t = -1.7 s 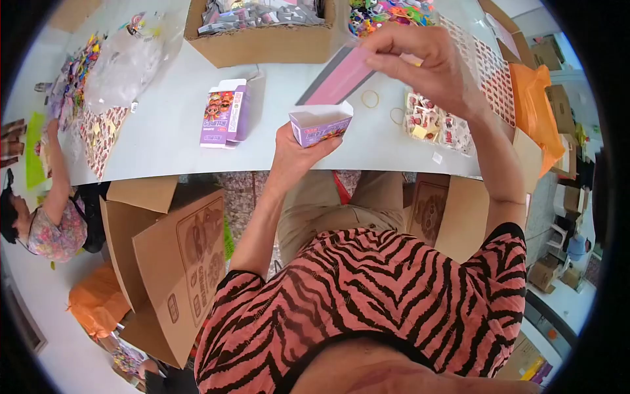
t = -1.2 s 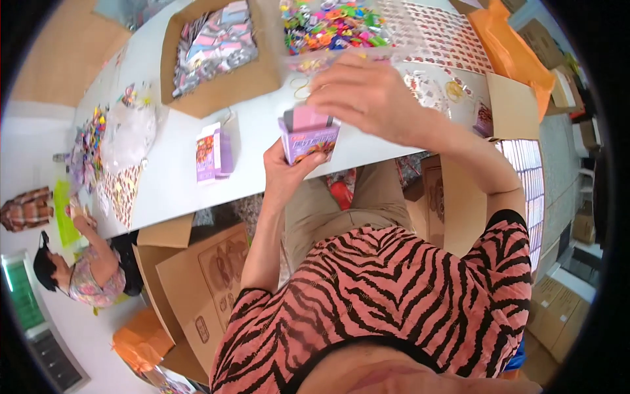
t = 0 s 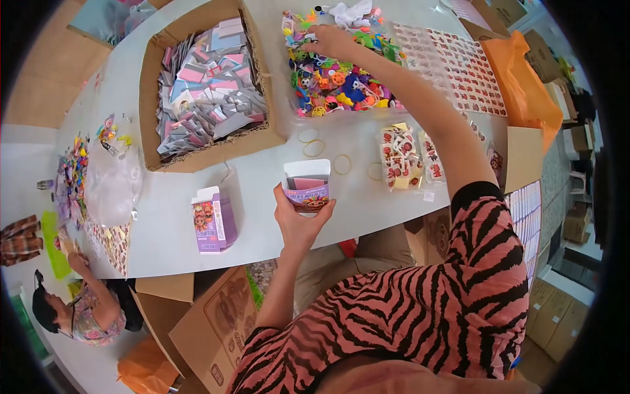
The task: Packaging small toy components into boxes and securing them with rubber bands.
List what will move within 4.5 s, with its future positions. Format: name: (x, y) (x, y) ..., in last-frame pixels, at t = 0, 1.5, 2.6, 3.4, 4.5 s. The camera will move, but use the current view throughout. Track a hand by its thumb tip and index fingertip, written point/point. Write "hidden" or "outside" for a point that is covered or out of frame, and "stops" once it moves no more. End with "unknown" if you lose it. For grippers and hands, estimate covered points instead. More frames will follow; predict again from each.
purple toy box: (307, 189) (335, 211) (316, 211) (348, 206) (357, 204)
pink and grey packet: (308, 183) hidden (316, 199) (351, 197) (360, 194)
left hand: (332, 200)/(291, 183) (353, 220)/(312, 196) (343, 223)/(302, 208) (364, 222)/(332, 198) (372, 219)/(342, 193)
right hand: (305, 44)/(307, 29) (354, 218)/(342, 207) (404, 169)/(403, 160) (398, 148)/(397, 142) (443, 144)/(441, 137)

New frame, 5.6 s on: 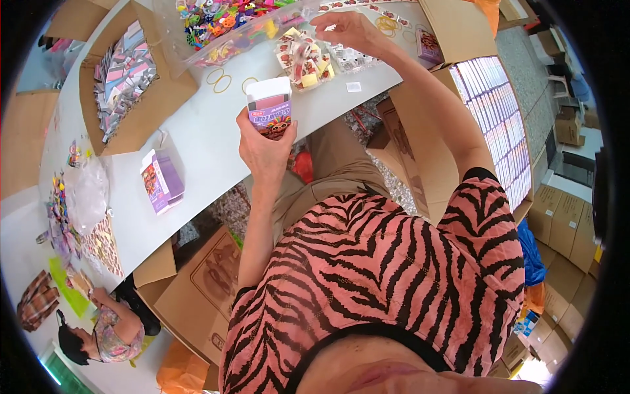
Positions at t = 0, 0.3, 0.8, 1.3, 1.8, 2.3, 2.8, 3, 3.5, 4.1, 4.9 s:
purple toy box: (270, 112) (269, 114) (268, 112) (269, 112) (269, 111) (282, 111) (264, 114) (265, 113) (266, 140) (268, 150) (261, 150)
pink and grey packet: (269, 101) (268, 103) (267, 102) (268, 102) (268, 100) (277, 99) (259, 99) (256, 96) hidden hidden hidden
red and yellow stickers: (323, 32) (332, 33) (335, 12) (302, 53) stops
small white sticker: hidden hidden hidden hidden (349, 35) (285, 94) hidden hidden hidden hidden hidden
left hand: (293, 123)/(251, 108) (292, 125)/(246, 109) (291, 125)/(245, 108) (292, 124)/(250, 108) (292, 124)/(249, 108) (302, 123)/(258, 104) (294, 115)/(240, 106) (283, 123)/(224, 105) (270, 147)/(232, 130) (275, 153)/(240, 137) (290, 144)/(231, 130)
right hand: (320, 36)/(314, 27) (334, 36)/(329, 23) (333, 17)/(343, 14) (346, 34)/(342, 26) (348, 32)/(350, 31) (294, 88)/(291, 84) (282, 110)/(273, 83) (279, 109)/(267, 80) (281, 130)/(270, 117) (280, 143)/(272, 137) (274, 148)/(249, 138)

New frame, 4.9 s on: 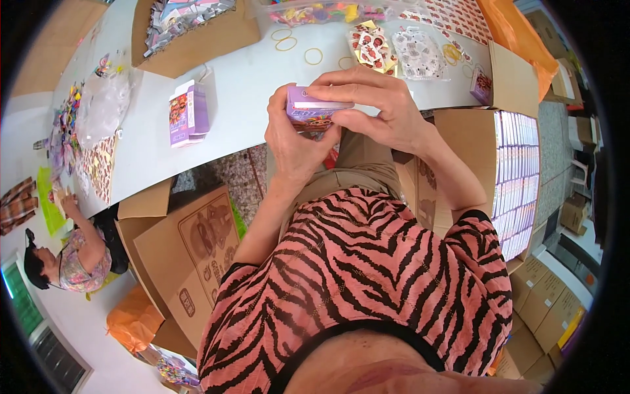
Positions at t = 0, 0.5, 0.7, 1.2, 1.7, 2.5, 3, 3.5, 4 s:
purple toy box: (315, 112) (315, 112) (314, 110) (301, 107) (305, 103) (307, 116) (318, 138) (319, 179) (321, 183)
left hand: (338, 120)/(289, 85) (336, 120)/(293, 90) (335, 119)/(290, 87) (330, 114)/(278, 88) (326, 113)/(278, 86) (325, 119)/(291, 103) (318, 138)/(309, 109) (320, 176)/(318, 156) (322, 179)/(318, 164)
right hand: (334, 113)/(315, 94) (330, 96)/(319, 85) (330, 94)/(322, 88) (331, 99)/(309, 82) (333, 88)/(325, 83) (328, 109)/(315, 94) (327, 122)/(319, 102) (329, 165)/(324, 146) (329, 171)/(324, 156)

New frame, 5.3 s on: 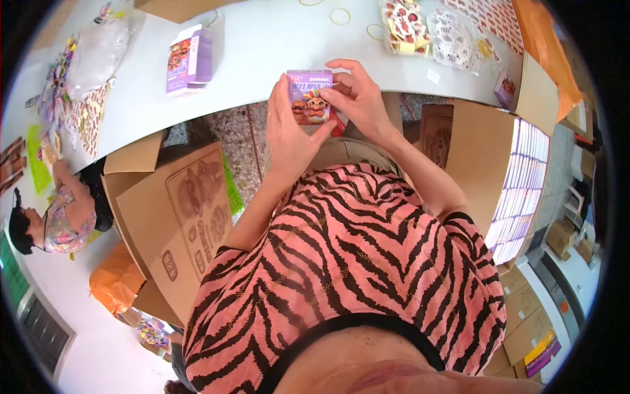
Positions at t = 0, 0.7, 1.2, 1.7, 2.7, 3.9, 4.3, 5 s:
purple toy box: (310, 97) (240, 31) stops
purple toy box: (186, 59) (186, 59) (188, 55) (236, 35) (317, 72) (327, 54) stops
left hand: (323, 121)/(282, 79) (254, 38)/(218, 22) (205, 54)/(161, 58) (262, 48)/(201, 27) (328, 70)/(325, 45) (351, 74)/(287, 20) (344, 63)/(286, 20) (343, 66)/(295, 24)
right hand: (323, 96)/(324, 70) (323, 100)/(316, 92) (330, 100)/(322, 94) (307, 56)/(303, 31) (333, 59)/(323, 23) (340, 53)/(345, 32) (348, 53)/(345, 9) (346, 44)/(331, 32)

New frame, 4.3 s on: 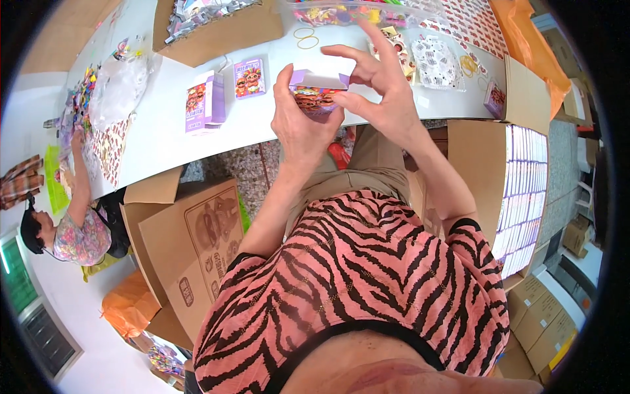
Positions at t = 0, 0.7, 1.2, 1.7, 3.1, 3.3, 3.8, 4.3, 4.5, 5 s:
purple toy box: (317, 96) (320, 97) (313, 96) (314, 96) (346, 135) (347, 134) (345, 126) (311, 95) (299, 90) (279, 89)
left hand: (339, 100)/(286, 66) (339, 103)/(294, 69) (335, 101)/(287, 69) (331, 103)/(288, 71) (355, 156)/(356, 133) (356, 158)/(358, 133) (356, 148)/(357, 131) (328, 110)/(325, 98) (315, 105)/(312, 92) (293, 99)/(289, 88)
right hand: (337, 92)/(331, 54) (336, 84)/(323, 74) (333, 90)/(320, 80) (344, 86)/(334, 83) (374, 162)/(336, 89) (369, 173)/(329, 116) (358, 141)/(338, 117) (341, 63)/(321, 31) (291, 9)/outside outside

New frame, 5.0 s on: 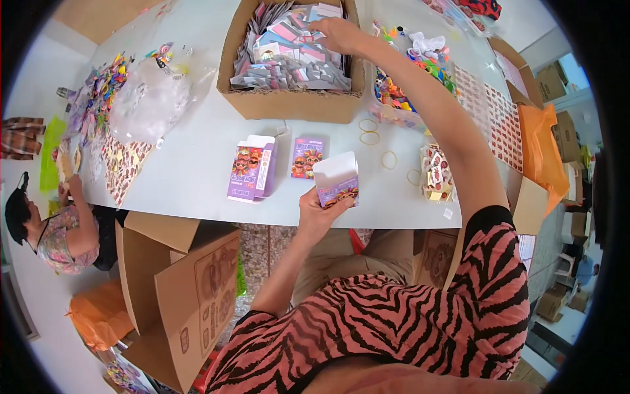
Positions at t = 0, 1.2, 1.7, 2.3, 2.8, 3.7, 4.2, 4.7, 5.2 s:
purple toy box: (337, 184) (331, 164) (350, 179) (365, 188) (362, 202) (368, 203) (369, 200) (371, 188) (369, 186)
pink and grey packet: hidden (331, 28) (396, 157) (401, 186) (389, 181) (370, 193) (372, 191) (372, 179) (370, 178)
Hello Kitty packet: hidden (355, 49) (423, 150) (426, 168) (416, 171) (347, 44) (315, 58) stops
left hand: (349, 200)/(346, 186) (345, 183)/(338, 167) (360, 197)/(356, 181) (362, 206)/(357, 186) (368, 216)/(366, 198) (371, 223)/(368, 204) (375, 219)/(373, 202) (376, 206)/(373, 192) (376, 204)/(373, 189)
right hand: (316, 41)/(307, 30) (357, 14)/(362, 23) (418, 146)/(436, 131) (418, 178)/(437, 153) (402, 167)/(418, 154) (376, 19)/(375, 29) (414, 87)/(407, 77) (396, 89)/(390, 79) (401, 80)/(401, 75)

